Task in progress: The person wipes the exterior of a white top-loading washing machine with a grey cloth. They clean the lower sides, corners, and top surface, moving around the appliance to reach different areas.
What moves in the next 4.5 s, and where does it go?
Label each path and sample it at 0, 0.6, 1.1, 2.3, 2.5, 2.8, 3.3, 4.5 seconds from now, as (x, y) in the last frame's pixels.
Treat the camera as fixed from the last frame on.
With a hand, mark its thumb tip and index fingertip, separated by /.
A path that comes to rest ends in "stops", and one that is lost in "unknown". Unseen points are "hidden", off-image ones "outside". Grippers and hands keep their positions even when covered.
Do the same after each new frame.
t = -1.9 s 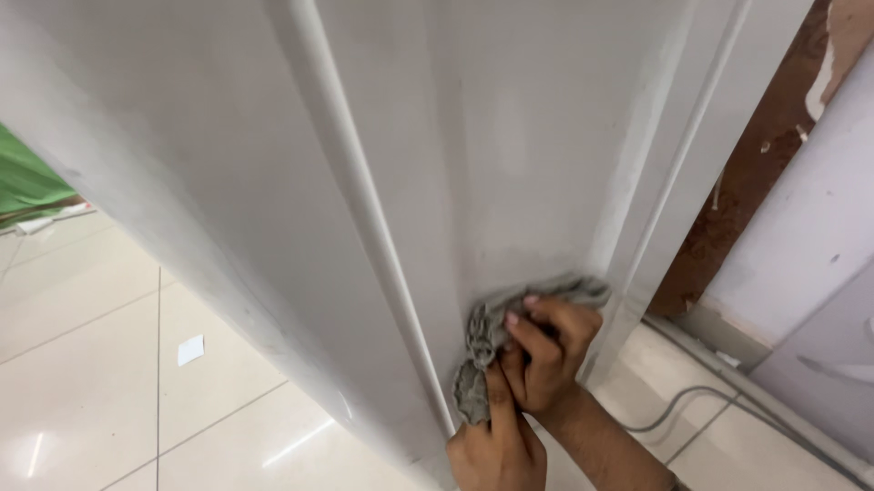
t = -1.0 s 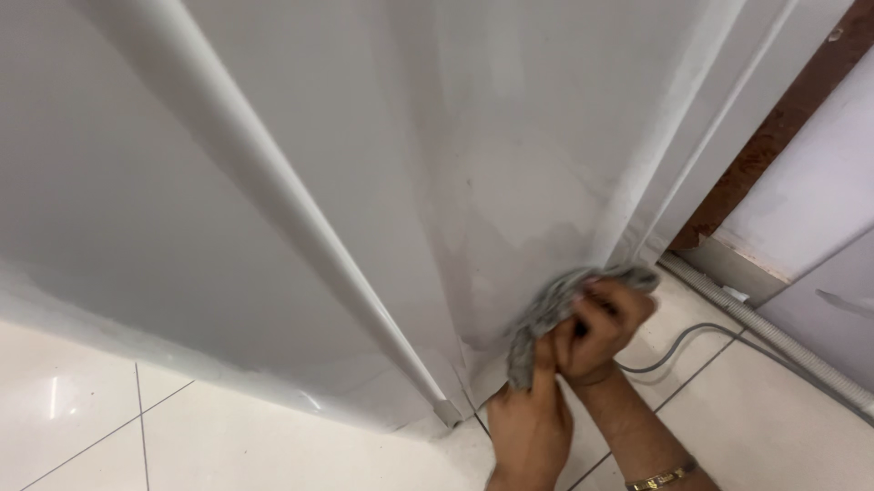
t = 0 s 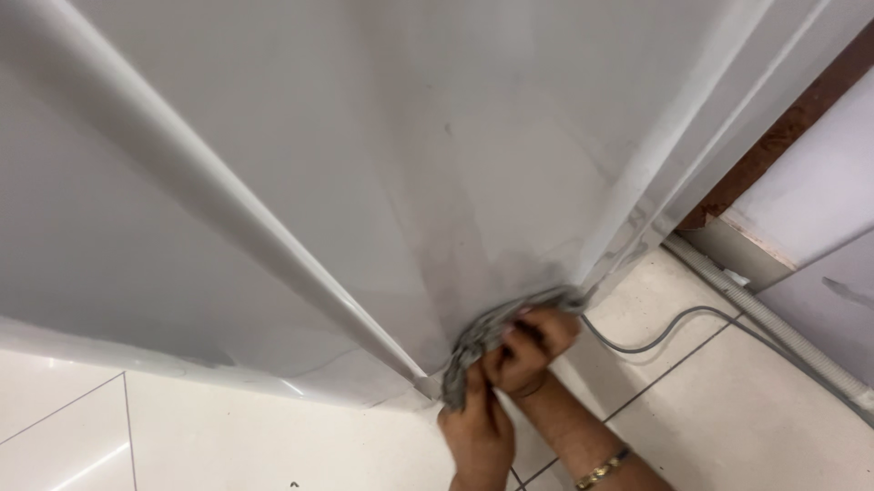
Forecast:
grey cloth: (489, 326) (520, 317) (489, 339) (487, 364) (451, 394) (420, 432) (381, 456) outside
left hand: (487, 387)/(478, 351) (509, 385)/(503, 335) (493, 398)/(481, 358) (468, 413)/(471, 373) (444, 441)/(440, 398) (414, 478)/(415, 439) outside/(385, 457) outside/(183, 475)
right hand: (498, 339)/(510, 330) (535, 321)/(553, 305) (509, 336)/(509, 329) (491, 374)/(499, 361) (458, 399)/(460, 387) (434, 436)/(435, 418) (414, 438)/(401, 438) outside/(304, 489)

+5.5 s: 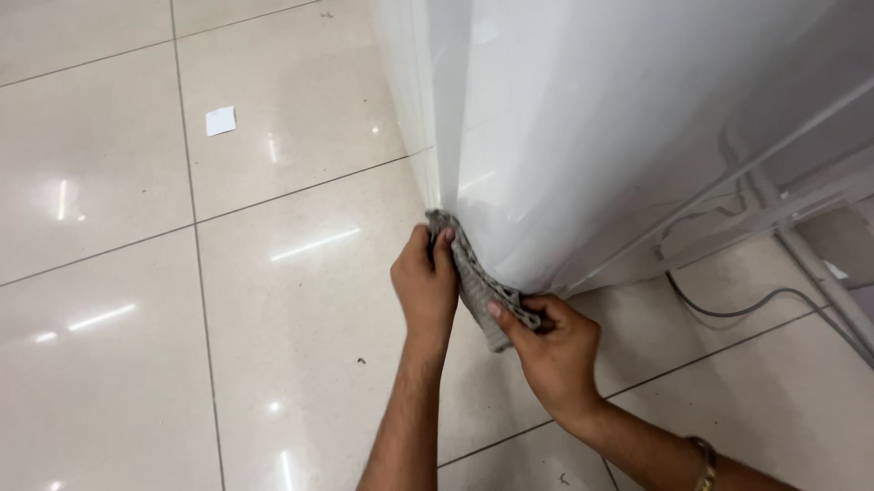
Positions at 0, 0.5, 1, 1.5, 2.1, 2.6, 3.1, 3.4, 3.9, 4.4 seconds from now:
grey cloth: (481, 291) (533, 294) (472, 278) (519, 293) (511, 289) (471, 286) (527, 302) (496, 301) (514, 308) (488, 309)
left hand: (446, 227)/(442, 249) (479, 272)/(475, 294) (428, 224)/(430, 248) (466, 260)/(465, 278) (457, 267)/(457, 285) (436, 236)/(435, 257) (480, 289)/(477, 304) (453, 263)/(450, 282) (466, 289)/(465, 300) (444, 269)/(442, 284)
right hand: (499, 309)/(508, 312) (582, 278)/(596, 277) (502, 290)/(517, 281) (559, 289)/(574, 280) (551, 282)/(562, 277) (497, 300)/(509, 292) (567, 290)/(583, 283) (526, 308)/(539, 299) (547, 304)/(561, 297) (510, 313)/(524, 305)

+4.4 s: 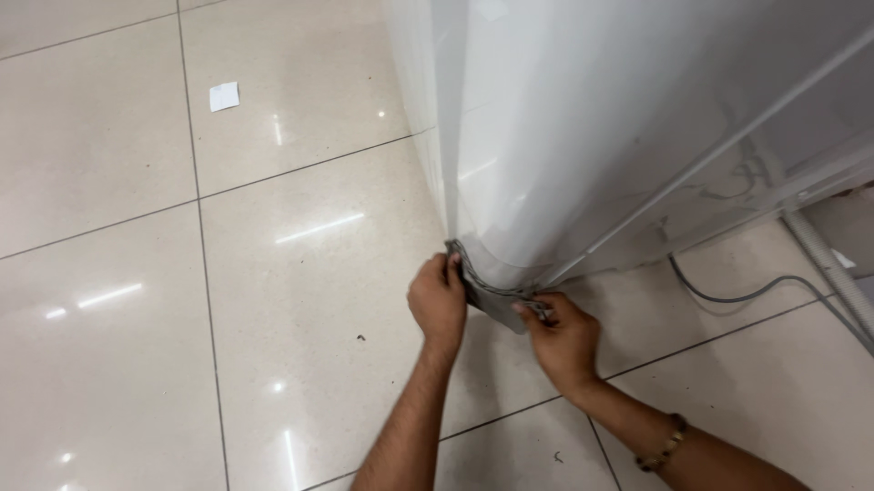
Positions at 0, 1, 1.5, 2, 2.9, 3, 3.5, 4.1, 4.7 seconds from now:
grey cloth: (494, 300) (499, 308) (470, 306) (508, 312) (510, 337) (498, 336) (471, 298) (491, 291) (509, 312)
left hand: (454, 254)/(450, 269) (454, 280)/(450, 295) (437, 255)/(437, 269) (462, 286)/(458, 299) (470, 309)/(467, 319) (456, 302)/(454, 316) (450, 252)/(452, 262) (462, 273)/(470, 285) (457, 301)/(469, 313)
right hand: (516, 306)/(531, 299) (529, 309)/(540, 302) (485, 313)/(494, 310) (540, 302)/(548, 301) (537, 315)/(545, 315) (527, 320)/(536, 315) (489, 309)/(493, 305) (527, 281)/(529, 284) (567, 316)/(575, 310)

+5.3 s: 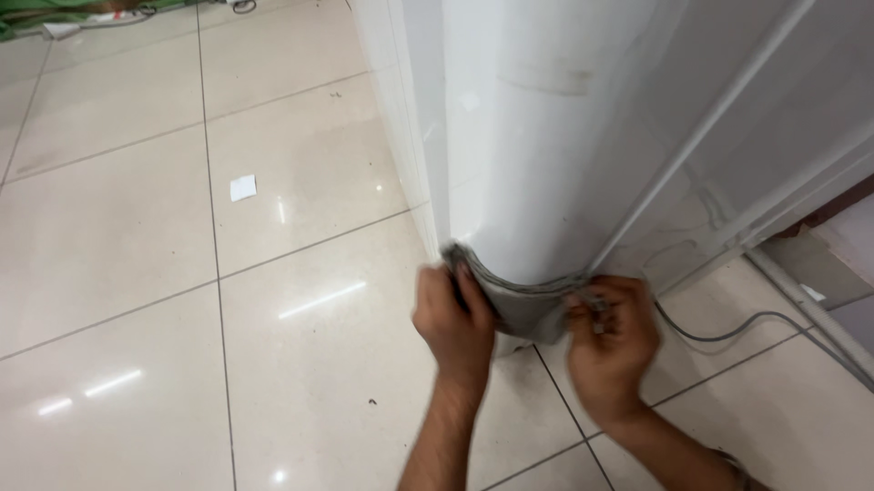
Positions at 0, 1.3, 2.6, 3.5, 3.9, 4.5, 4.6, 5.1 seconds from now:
grey cloth: (524, 304) (570, 259) (678, 200) (645, 81) outside outside outside outside
left hand: (464, 265)/(463, 277) (487, 188)/(484, 228) (589, 157)/(577, 192) (554, 15)/(551, 61) outside outside outside outside
right hand: (576, 295)/(587, 291) (672, 264)/(702, 259) (792, 177)/(823, 174) (761, 87)/(776, 97) outside outside outside outside

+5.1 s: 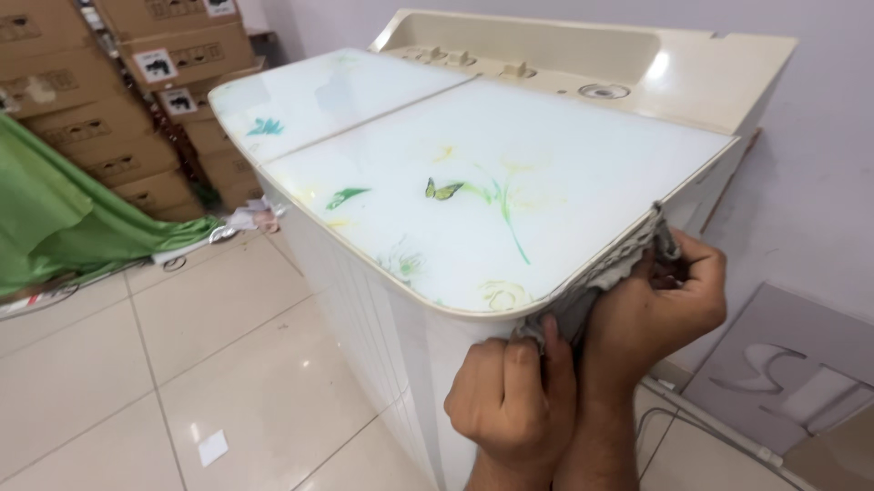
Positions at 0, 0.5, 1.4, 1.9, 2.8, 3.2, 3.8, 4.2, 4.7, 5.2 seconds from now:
grey cloth: (594, 282) (546, 338) (587, 326) (515, 273) (496, 304) (559, 340) (555, 351) (403, 249) (354, 238) (450, 313)
left hand: (545, 315)/(535, 351) (473, 298)/(470, 322) (550, 361)/(540, 381) (481, 287)/(479, 271) (497, 328)/(498, 302) (507, 329)/(522, 303) (485, 336)/(501, 312) (396, 257)/(382, 227) (361, 262)/(352, 226) (436, 334)/(420, 291)
right hand: (647, 232)/(654, 239) (635, 306)/(648, 306) (654, 256)/(658, 270) (559, 263)/(568, 250) (552, 305)/(539, 300) (644, 354)/(665, 377) (631, 395)/(634, 376) (434, 267)/(418, 245) (370, 251)/(350, 227) (483, 329)/(474, 316)

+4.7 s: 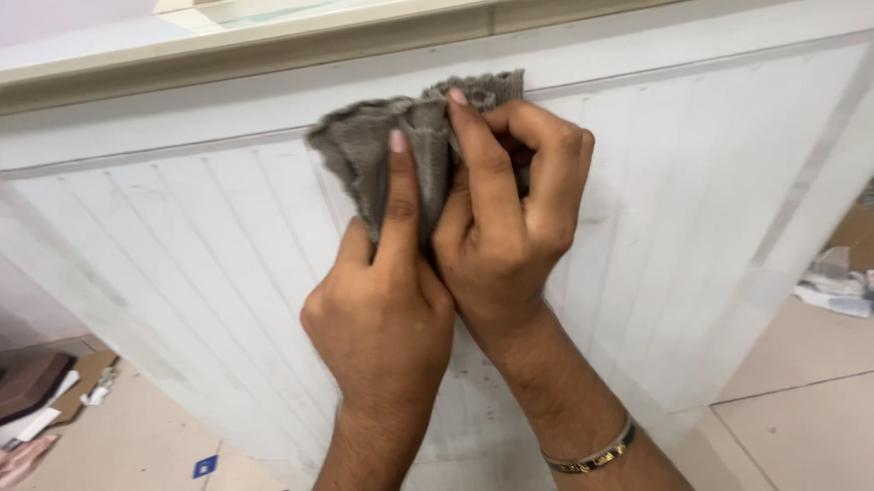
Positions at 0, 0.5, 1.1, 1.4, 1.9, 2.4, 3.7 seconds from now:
grey cloth: (417, 147) (638, 126) (531, 238) (367, 236) (367, 229) (379, 365) (259, 294)
left hand: (413, 211)/(393, 139) (584, 210)/(598, 120) (478, 294)/(476, 222) (343, 294)/(308, 228) (328, 285)/(292, 224) (368, 391)/(317, 345) (253, 332)/(202, 272)
right hand: (481, 129)/(453, 86) (703, 98)/(707, 73) (594, 214)/(595, 183) (438, 222)/(422, 187) (445, 246)/(410, 199) (432, 375)/(418, 354) (317, 284)/(296, 288)

